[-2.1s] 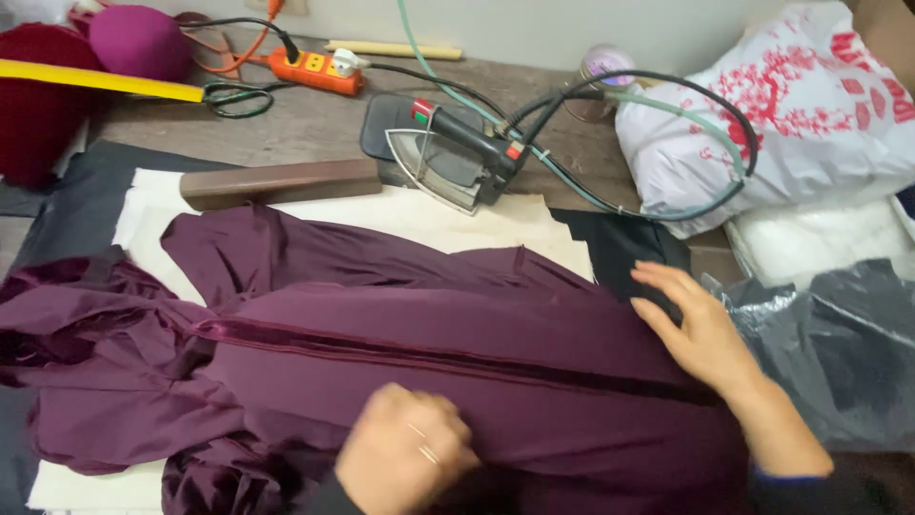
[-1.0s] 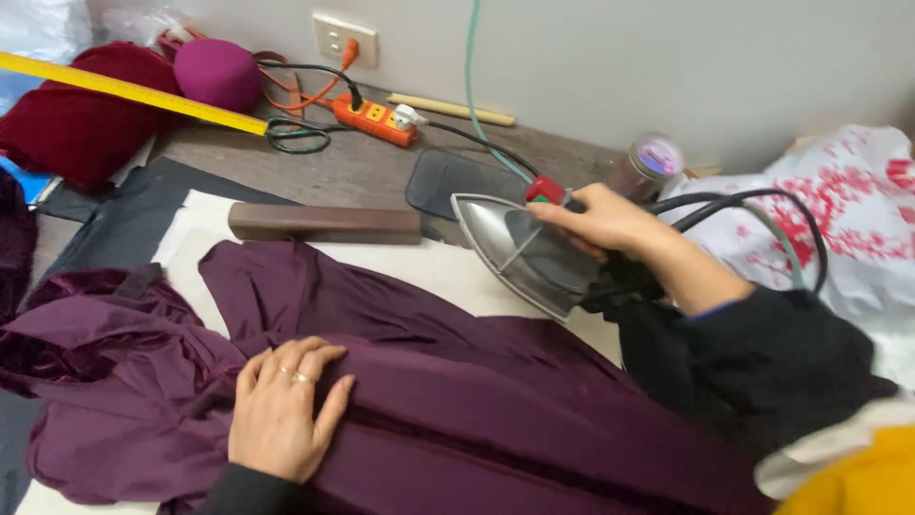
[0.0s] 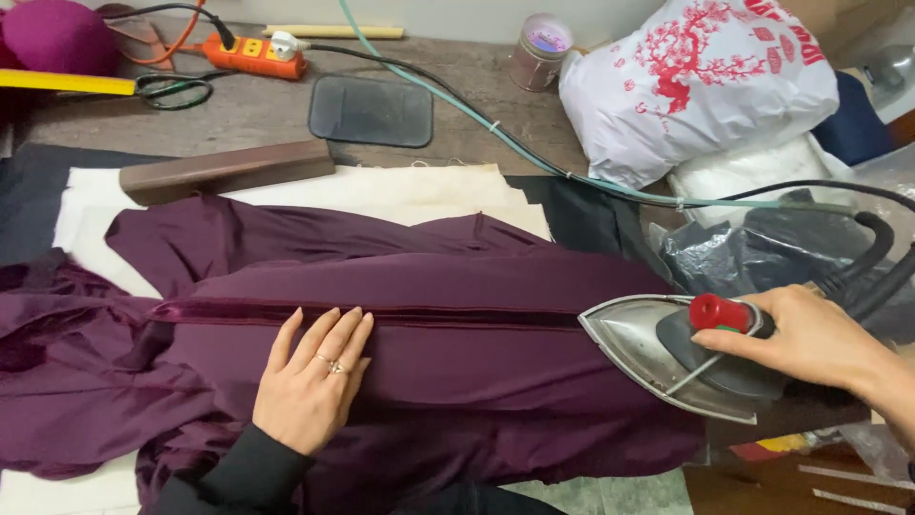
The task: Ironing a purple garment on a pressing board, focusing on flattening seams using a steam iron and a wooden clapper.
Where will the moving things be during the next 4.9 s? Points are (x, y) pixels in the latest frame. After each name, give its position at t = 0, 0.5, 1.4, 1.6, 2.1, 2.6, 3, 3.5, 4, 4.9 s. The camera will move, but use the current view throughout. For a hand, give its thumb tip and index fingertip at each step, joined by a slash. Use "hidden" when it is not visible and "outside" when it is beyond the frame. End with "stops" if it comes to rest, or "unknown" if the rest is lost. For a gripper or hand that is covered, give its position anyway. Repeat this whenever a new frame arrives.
steam iron: (693, 351) (566, 327) (233, 329) (201, 334) (470, 319) (446, 139) (379, 122) (389, 124) stops
wooden clapper: (226, 170) (226, 170) (226, 170) (226, 170) (226, 170) (226, 170) (226, 170) (223, 175) (380, 262) (570, 334)
left hand: (365, 354)/(370, 315) (298, 343)/(292, 310) (97, 384)/(107, 357) (44, 422)/(52, 392) (138, 375)/(126, 342) (257, 325)/(232, 290) (259, 329)/(249, 299) (184, 389)/(162, 345) (170, 363)/(150, 329) (241, 347)/(227, 319)
right hand: (700, 339)/(707, 335) (558, 323)/(592, 324) (163, 319)/(256, 292) (123, 325)/(227, 289) (448, 310)/(485, 296) (424, 102)/(462, 117) (352, 96)/(388, 108) (254, 190)/(248, 156) (445, 304)/(432, 237) (611, 370)/(611, 319)

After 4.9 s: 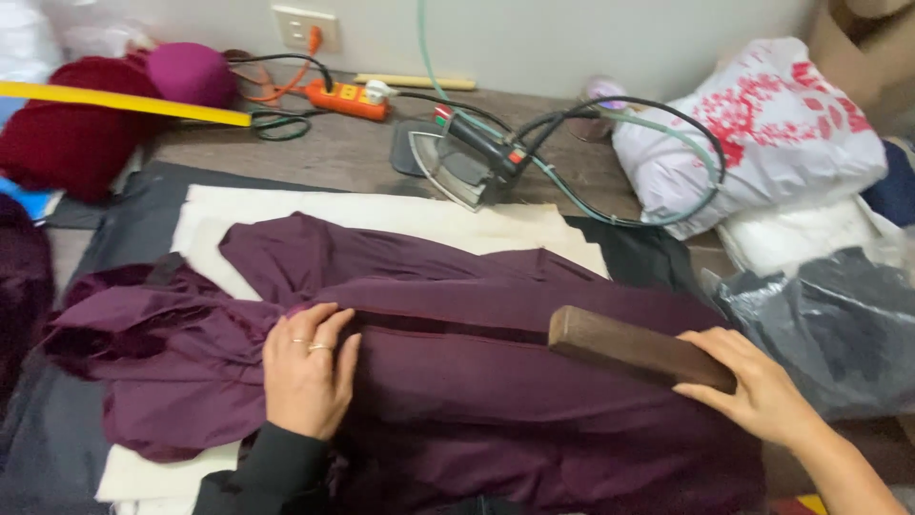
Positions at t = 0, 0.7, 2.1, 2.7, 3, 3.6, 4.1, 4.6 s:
wooden clapper: (640, 351) (407, 175) (385, 197) stops
purple garment: (429, 365) (429, 365) (509, 355) (508, 367) (521, 372) (503, 370) (516, 378) (517, 381)
left hand: (353, 336)/(346, 310) (322, 376)/(310, 347) (689, 420)/(698, 408) (348, 294)/(340, 284) (345, 216)/(333, 220) (348, 288)/(334, 289) (323, 353)/(297, 315) (366, 364)/(350, 350)
right hand: (677, 388)/(676, 341) (432, 207)/(447, 177) unknown

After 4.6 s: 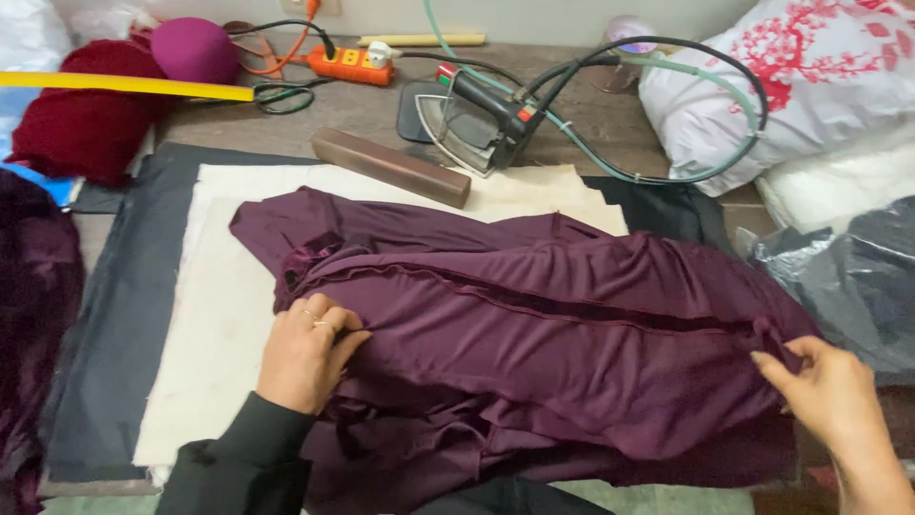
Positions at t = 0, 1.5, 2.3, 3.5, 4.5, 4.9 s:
steam iron: (472, 123) (472, 123) (479, 118) (566, 303) (471, 280) (523, 278)
purple garment: (536, 351) (496, 334) (469, 325) stops
left hand: (371, 337)/(355, 324) (367, 355)/(374, 302) (347, 343)/(330, 291) (407, 334)/(393, 288) (400, 333)/(368, 293) (368, 333)/(338, 299)
right hand: (761, 357)/(785, 368) (564, 200)/(556, 163) (456, 85)/(478, 93) (559, 288)/(579, 286) (462, 267)/(497, 246) (503, 257)/(543, 252)

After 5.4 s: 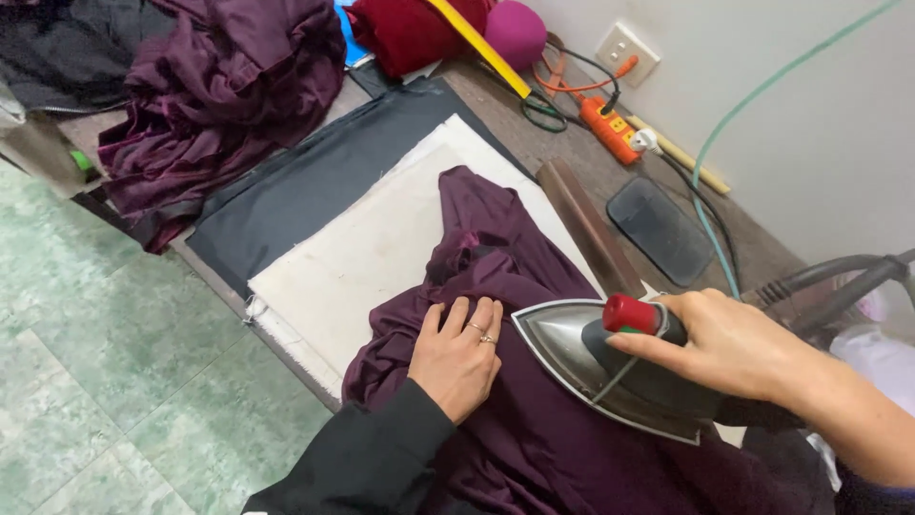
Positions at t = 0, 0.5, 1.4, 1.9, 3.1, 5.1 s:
steam iron: (618, 365) (662, 394) (542, 333) (533, 327) (682, 270) (684, 270)
wooden clapper: (589, 226) (589, 226) (589, 226) (589, 226) (589, 226) (326, 185)
purple garment: (522, 393) (522, 393) (518, 401) (524, 421) (524, 421) (571, 445)
left hand: (495, 349)/(498, 303) (491, 351)/(493, 300) (418, 340)/(430, 315) (367, 334)/(375, 322) (406, 331)/(416, 314) (291, 219)/(280, 178)
right hand: (615, 345)/(635, 341) (661, 355)/(687, 375) (510, 300)/(576, 297) (496, 293)/(560, 297) (689, 237)/(708, 251) outside

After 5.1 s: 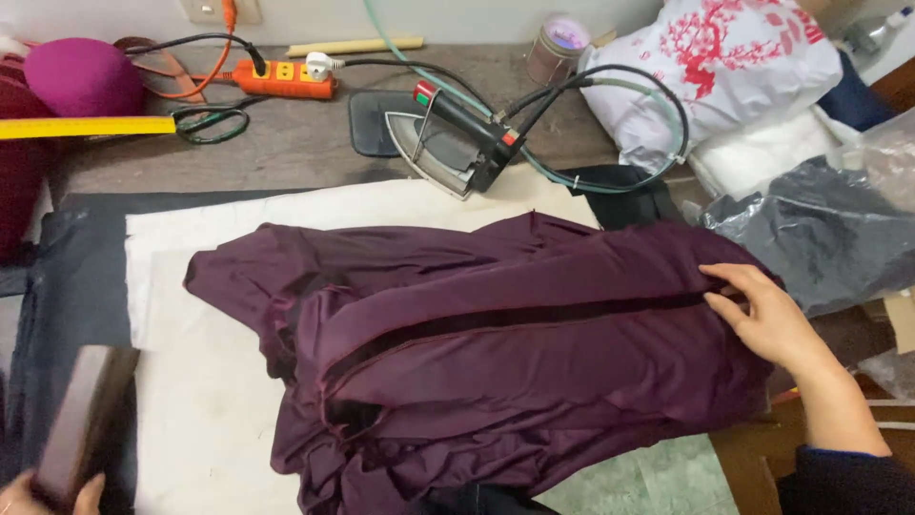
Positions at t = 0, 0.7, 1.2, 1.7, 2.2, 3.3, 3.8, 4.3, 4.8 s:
wooden clapper: (83, 426) (91, 462) stops
purple garment: (508, 351) (537, 349) (532, 344) (516, 342) (517, 346) (527, 351) (530, 347) stops
left hand: (99, 478)/(27, 472) (241, 307)/(238, 315) (319, 323)/(300, 325) (375, 359)/(362, 369) (322, 349)/(310, 340) (332, 362)/(295, 310) (308, 306)/(313, 288) (344, 289)/(334, 306) (339, 375)/(302, 347)
right hand: (710, 298)/(700, 271) (778, 239)/(784, 236) (743, 256)/(747, 252) (768, 357)/(767, 350) (762, 235)/(775, 224) (696, 320)/(689, 299) (697, 276)/(693, 273) (680, 285)/(680, 290) (674, 282)/(677, 284)

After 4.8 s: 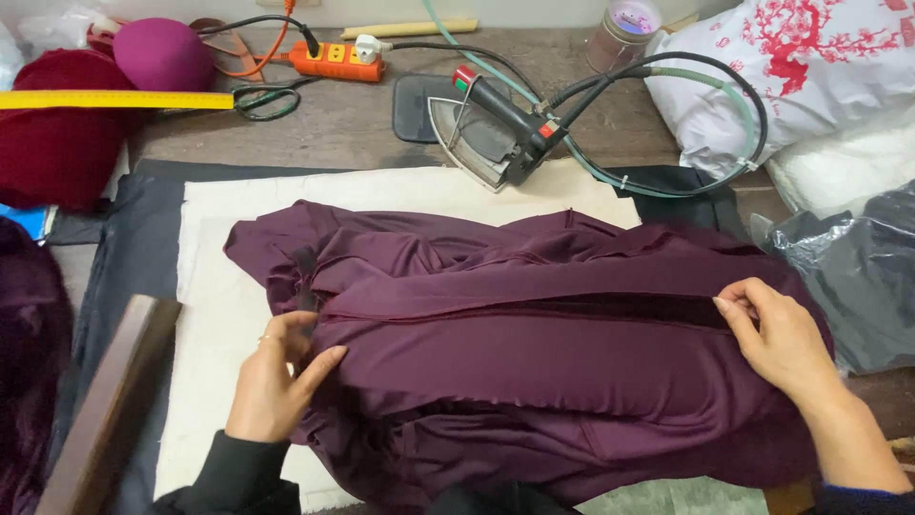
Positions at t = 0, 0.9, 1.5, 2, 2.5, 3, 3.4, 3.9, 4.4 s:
purple garment: (536, 351) (539, 353) (538, 348) (535, 339) (534, 349) (529, 340) (532, 337) (519, 320) (492, 302)
left hand: (339, 353)/(311, 321) (386, 331)/(386, 322) (373, 289)/(371, 296) (482, 363)/(503, 325) (502, 415)/(522, 388) (534, 348)/(525, 304) (532, 365)/(536, 306) (540, 364)/(538, 297) (538, 340)/(540, 290)
right hand: (721, 304)/(725, 307) (714, 303)/(729, 306) (713, 301)/(726, 306) (646, 317)/(640, 299) (610, 355)/(604, 325) (631, 307)/(629, 290) (637, 294)/(644, 295) (610, 267)/(608, 269) (549, 141)/(543, 126)

